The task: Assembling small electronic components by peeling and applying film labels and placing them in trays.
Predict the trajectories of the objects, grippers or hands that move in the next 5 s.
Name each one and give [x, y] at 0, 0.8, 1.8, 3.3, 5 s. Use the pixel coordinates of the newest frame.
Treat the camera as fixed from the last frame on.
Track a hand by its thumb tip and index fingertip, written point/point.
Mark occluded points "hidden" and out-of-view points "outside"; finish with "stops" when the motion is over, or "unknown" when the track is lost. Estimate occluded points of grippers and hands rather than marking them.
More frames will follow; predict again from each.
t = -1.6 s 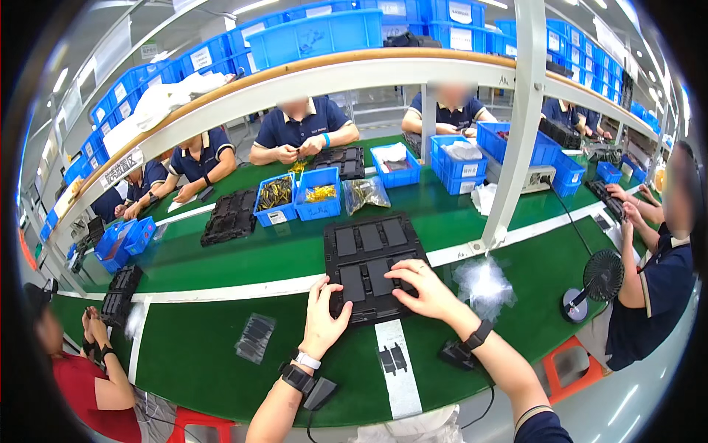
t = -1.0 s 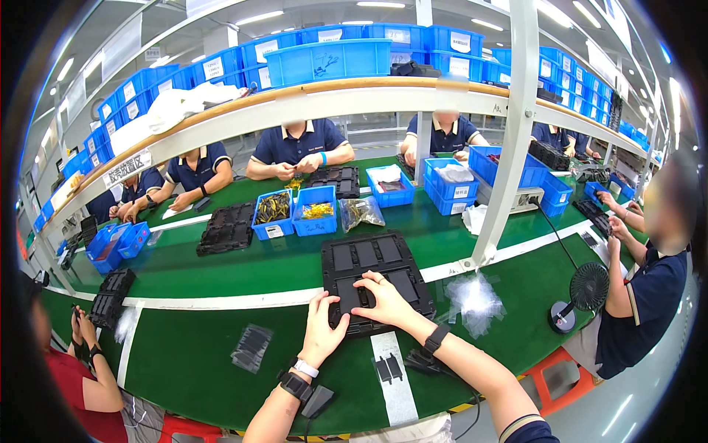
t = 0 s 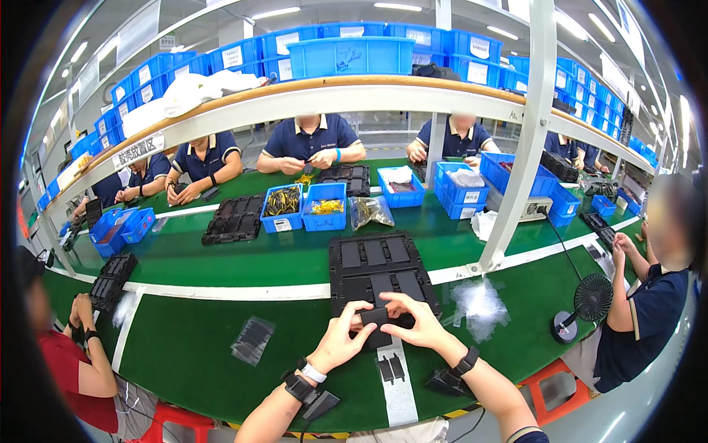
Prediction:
flat black battery cell: [374, 318] [375, 332] [375, 333] [421, 370] hidden
clear film with black labels: [392, 369] [392, 369] [392, 369] [391, 372] [395, 389]
left hand: [373, 325]/[369, 303] [369, 324]/[367, 313] [367, 322]/[366, 318] [385, 369]/[386, 357] [395, 384]/[394, 374]
right hand: [383, 320]/[382, 291] [382, 326]/[380, 312] [384, 323]/[385, 318] [422, 385]/[411, 359] unknown

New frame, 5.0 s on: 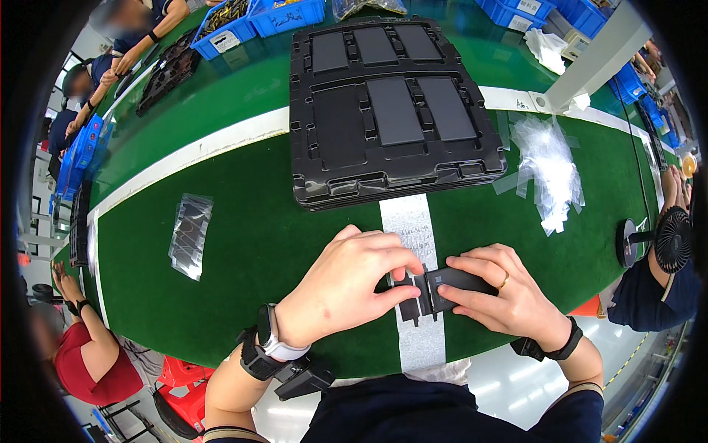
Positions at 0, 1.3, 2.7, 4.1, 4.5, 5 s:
flat black battery cell: hidden [384, 241] [418, 255] [391, 246] [398, 231] [408, 228]
clear film with black labels: [414, 297] [380, 177] [401, 159] [403, 175] [420, 153] hidden
left hand: [414, 293]/[413, 276] [379, 209]/[372, 181] [367, 204]/[369, 188] [376, 215]/[372, 206] [377, 204]/[376, 191] [377, 205]/[395, 203]

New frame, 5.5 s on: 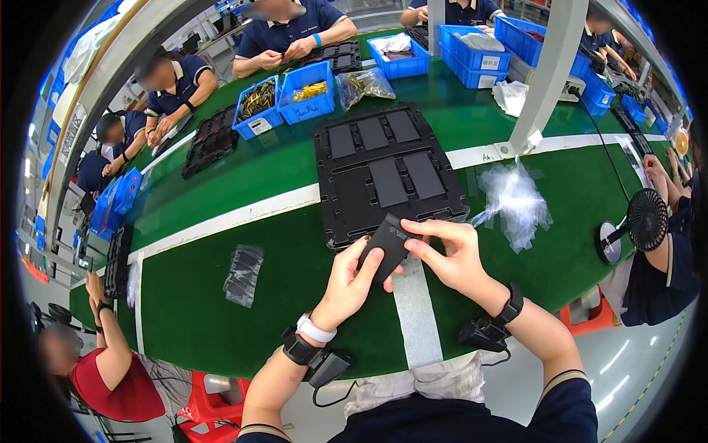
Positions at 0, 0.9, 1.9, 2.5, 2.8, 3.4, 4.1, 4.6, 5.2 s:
flat black battery cell: [385, 248] [377, 254] [403, 234] [351, 195] stops
clear film with black labels: hidden hidden hidden [402, 239] [401, 241] [400, 243] [396, 229] [384, 252] [395, 254]
left hand: [380, 247]/[394, 245] [373, 250]/[371, 264] [383, 252]/[386, 272] [340, 221]/[340, 244] [367, 239]/[352, 212] [369, 245]/[353, 213] [374, 251]/[372, 236] [388, 270]/[374, 254] [382, 266]/[368, 247]
right hand: [410, 247]/[400, 219] [405, 267]/[408, 263] [409, 225]/[405, 190] [420, 215]/[420, 180] [418, 218]/[412, 200] [408, 232]/[400, 209] [416, 221]/[413, 190] [396, 264]/[380, 234] [395, 264]/[383, 233]

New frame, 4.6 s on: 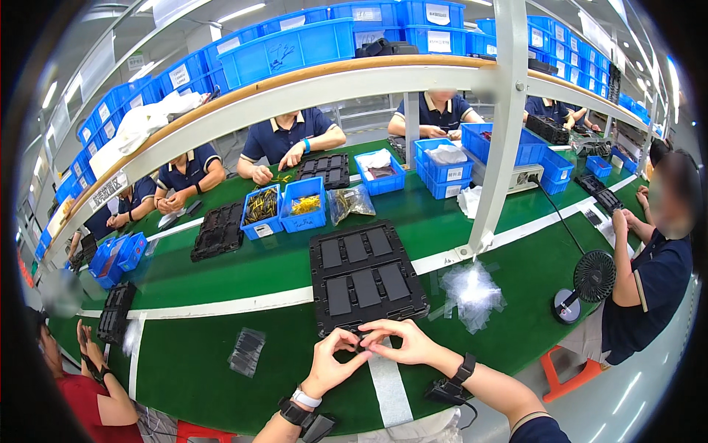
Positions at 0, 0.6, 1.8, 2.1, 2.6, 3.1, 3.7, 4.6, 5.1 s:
clear film with black labels: [364, 339] [373, 340] [381, 364] [381, 364] [380, 364] [379, 363] [378, 364] [381, 366] [380, 375]
clear film backing strip: hidden hidden [376, 316] [377, 315] [453, 264] hidden hidden hidden hidden
left hand: [367, 353]/[356, 341] [363, 350]/[351, 335] [368, 362]/[362, 347] [367, 359]/[364, 348] [365, 356]/[363, 352] [363, 354]/[361, 350] [363, 355]/[362, 350] [371, 358]/[369, 352] [373, 364]/[374, 358]
right hand: [373, 348]/[360, 325] [372, 348]/[362, 325] [379, 326]/[378, 306] [379, 324]/[378, 305] [449, 269]/[453, 254] [446, 294]/[440, 274] [452, 322]/[449, 305] [410, 260]/[416, 255] [377, 254]/[384, 243]

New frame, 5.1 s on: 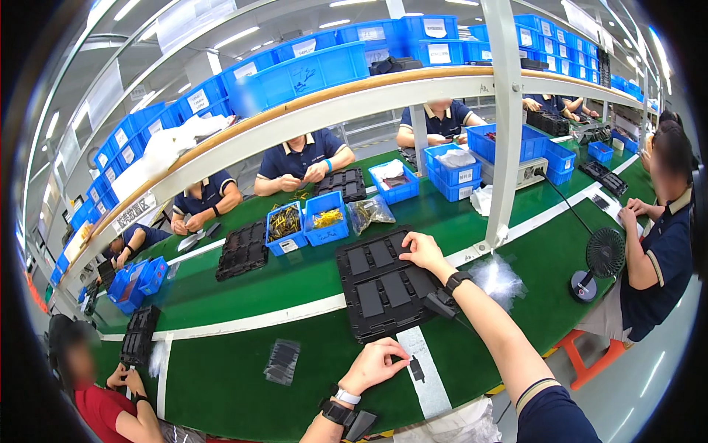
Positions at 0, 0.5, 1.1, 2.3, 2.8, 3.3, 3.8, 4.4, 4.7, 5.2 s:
flat black battery cell: [400, 245] [405, 242] [386, 325] [395, 337] [393, 337] [393, 338] [394, 337] stops
left hand: [407, 362]/[407, 356] [408, 352]/[408, 348] [382, 328]/[386, 323] [383, 336]/[380, 328] [381, 332]/[380, 327] [382, 331]/[380, 326] [386, 333]/[383, 325] [383, 331]/[383, 325] [387, 334]/[386, 321] [395, 337]/[404, 335]
right hand: [400, 258]/[406, 247] [404, 240]/[408, 233] [398, 338]/[400, 328] [396, 334]/[396, 326] [396, 330]/[399, 326] [395, 332]/[398, 325] [396, 332]/[397, 323] [398, 328]/[400, 324] [402, 329]/[394, 309] [407, 331]/[398, 310]

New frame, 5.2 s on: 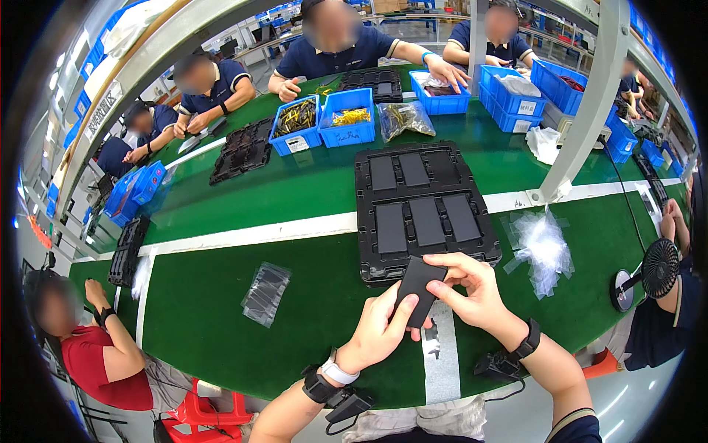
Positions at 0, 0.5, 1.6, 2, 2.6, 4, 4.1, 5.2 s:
flat black battery cell: [418, 291] [430, 305] [468, 339] [465, 341] [466, 341] [413, 293] [418, 300] [428, 306]
clear film with black labels: [433, 339] [433, 339] [438, 344] [438, 345] [439, 344] [409, 264] [418, 269] [428, 270]
left hand: [413, 292]/[424, 289] [422, 302]/[443, 306] [432, 339]/[430, 324] [433, 340]/[430, 326] [433, 340]/[430, 325] [403, 282]/[399, 266] [406, 286]/[403, 267] [406, 286]/[408, 280]
right hand: [430, 287]/[425, 254] [465, 281]/[437, 264] [465, 361]/[455, 340] [465, 362]/[456, 341] [466, 362]/[455, 341] [434, 287]/[430, 267] [440, 279]/[432, 271] [426, 300]/[417, 289]

